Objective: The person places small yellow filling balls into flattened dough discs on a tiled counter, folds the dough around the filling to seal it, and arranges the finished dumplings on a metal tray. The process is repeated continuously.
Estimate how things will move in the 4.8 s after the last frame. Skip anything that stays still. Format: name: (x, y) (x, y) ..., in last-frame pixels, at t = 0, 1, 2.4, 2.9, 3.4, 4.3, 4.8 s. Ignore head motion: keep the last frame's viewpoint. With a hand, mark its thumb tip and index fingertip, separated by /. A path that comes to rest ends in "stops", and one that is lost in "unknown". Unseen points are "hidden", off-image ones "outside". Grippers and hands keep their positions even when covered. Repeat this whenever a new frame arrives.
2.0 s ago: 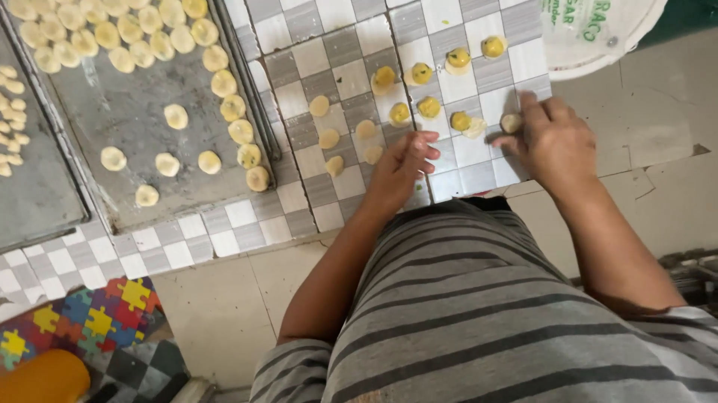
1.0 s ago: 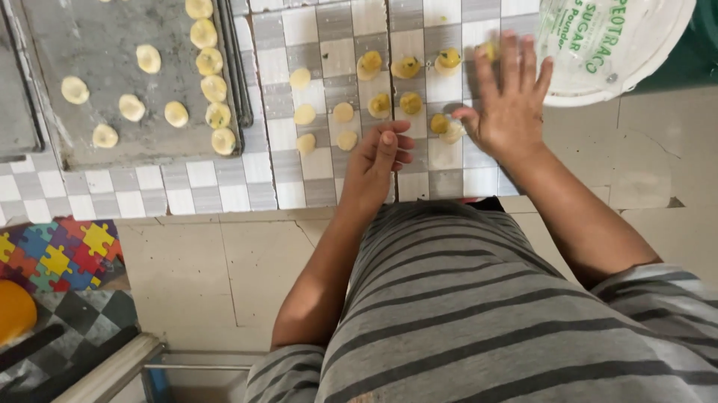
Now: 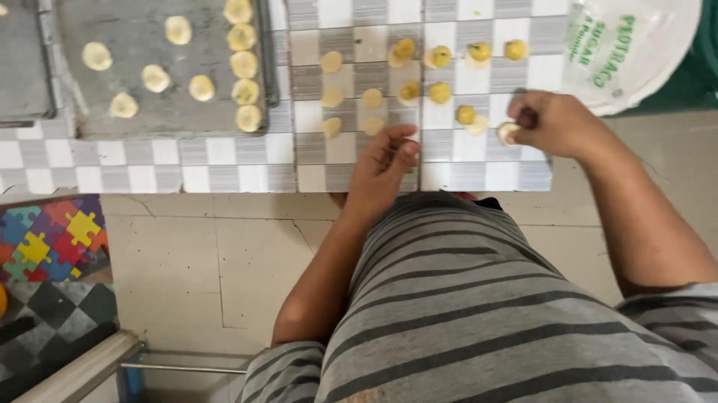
pale round filled dumpling: (508, 133) outside (117, 11) stops
dough disc with yellow filling: (470, 119) (470, 119) (466, 119) (475, 128) (488, 139) (516, 134) (511, 135)
left hand: (412, 146)/(415, 131) (113, 27)/outside (258, 64)/(223, 12) (378, 124)/(373, 72) (494, 153)/(502, 125) (517, 149)/(515, 124) (507, 143)/(510, 122)
right hand: (512, 139)/(511, 123) (285, 138)/(275, 110) (471, 116)/(491, 108) (480, 140)/(479, 116) (480, 154)/(497, 129) (527, 143)/(529, 117) (564, 147)/(542, 165)

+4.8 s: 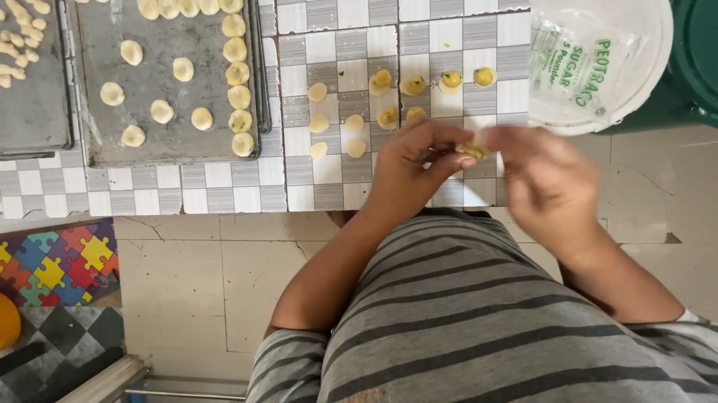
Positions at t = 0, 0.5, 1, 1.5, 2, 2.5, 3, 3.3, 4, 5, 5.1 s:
dough disc with yellow filling: (472, 150) (460, 140) (461, 119) (456, 137) (455, 135) (456, 147) (464, 131) (465, 132) (464, 133) (455, 137) (429, 143)
left hand: (468, 158)/(468, 138) (455, 147)/(455, 121) (450, 153)/(455, 125) (447, 136)/(456, 109) (443, 132)/(451, 122) (448, 135)/(460, 140) (413, 143)/(420, 139) (405, 144)/(412, 139) (387, 145)/(398, 142) (401, 165)/(399, 138) (396, 174)/(391, 130)
right hand: (519, 159)/(499, 176) (479, 132)/(466, 128) (479, 120)/(468, 117) (462, 132)/(450, 126) (462, 140)/(474, 130) (448, 155)/(451, 135) (453, 152)/(475, 117) (464, 143)/(468, 132) (447, 98)/(483, 29) (467, 142)/(464, 138) (438, 148)/(436, 150)

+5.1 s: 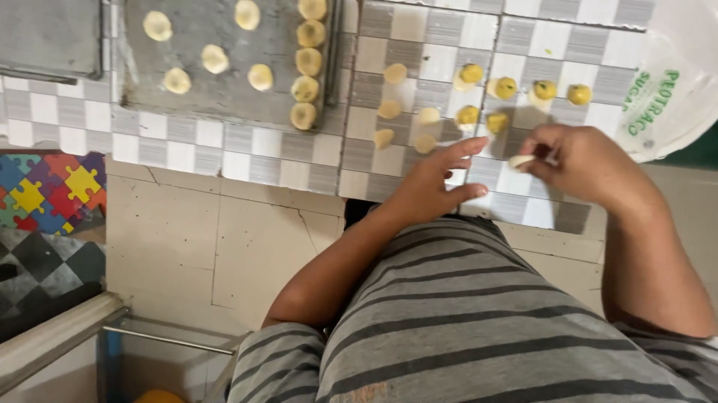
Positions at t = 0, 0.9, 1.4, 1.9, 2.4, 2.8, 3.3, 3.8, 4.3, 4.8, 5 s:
dough disc with yellow filling: (521, 161) (189, 0) (200, 9) (205, 14) stops
dough disc with yellow filling: (468, 76) (468, 76) (468, 76) (472, 83) (460, 84) (460, 84) (459, 85) (460, 95) (472, 86) (445, 104) (451, 104)
left hand: (483, 190)/(485, 140) (206, 32)/outside (230, 39)/(200, 2) (266, 72)/(229, 23) (385, 114)/(379, 68) (450, 106)/(461, 43) (427, 89)/(433, 42) (446, 107)/(456, 49) (459, 96)/(462, 71) (442, 117)/(441, 82) (430, 119)/(430, 101)
right hand: (527, 167)/(523, 168) (386, 152)/(390, 131) (413, 127)/(418, 118) (483, 80)/(481, 70) (462, 97)/(462, 95) (462, 104)/(461, 71) (460, 91)/(458, 51) (468, 97)/(465, 102) (462, 101)/(471, 70) (445, 107)/(449, 90) (448, 102)/(465, 82)

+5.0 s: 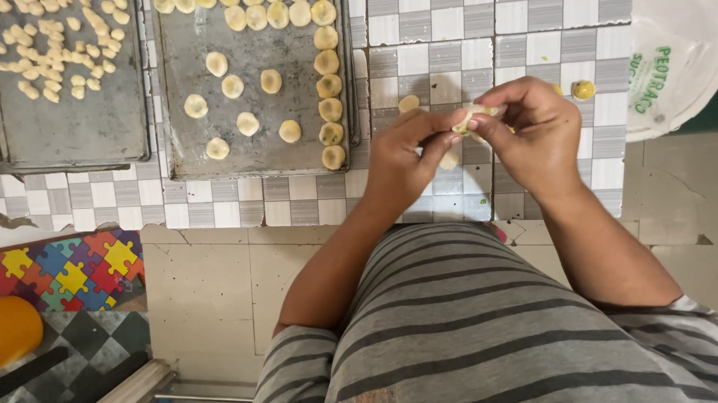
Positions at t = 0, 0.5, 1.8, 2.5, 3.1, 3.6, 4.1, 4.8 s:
dough disc with yellow filling: (471, 119) (457, 121) (439, 109) (440, 132) (443, 128) (445, 90) stops
left hand: (457, 135)/(455, 121) (451, 135)/(446, 113) (425, 121)/(427, 91) (428, 119)/(443, 129) (435, 116)/(444, 144) (389, 112)/(416, 132) (352, 126)/(380, 132) (342, 133)/(368, 135)
right hand: (468, 118)/(481, 98) (465, 134)/(467, 104) (452, 107)/(443, 95) (434, 144)/(434, 115) (431, 137)/(440, 112) (433, 95)/(464, 91) (450, 97)/(451, 88) (442, 103)/(441, 80)

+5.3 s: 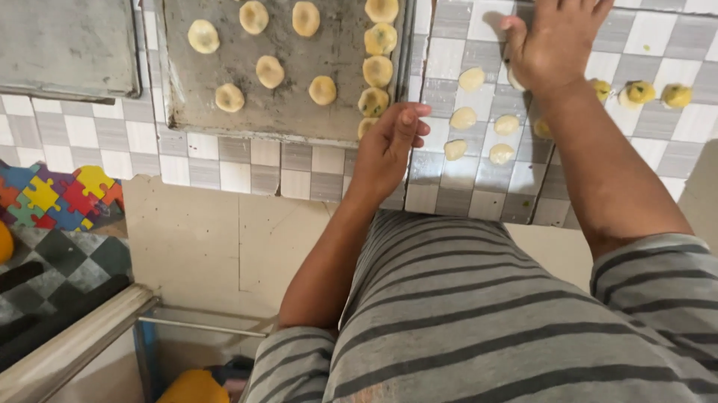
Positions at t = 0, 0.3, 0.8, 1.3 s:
left hand: (408, 116)/(429, 115) (401, 117)/(423, 116) (402, 132)/(417, 125) (354, 148)/(357, 133)

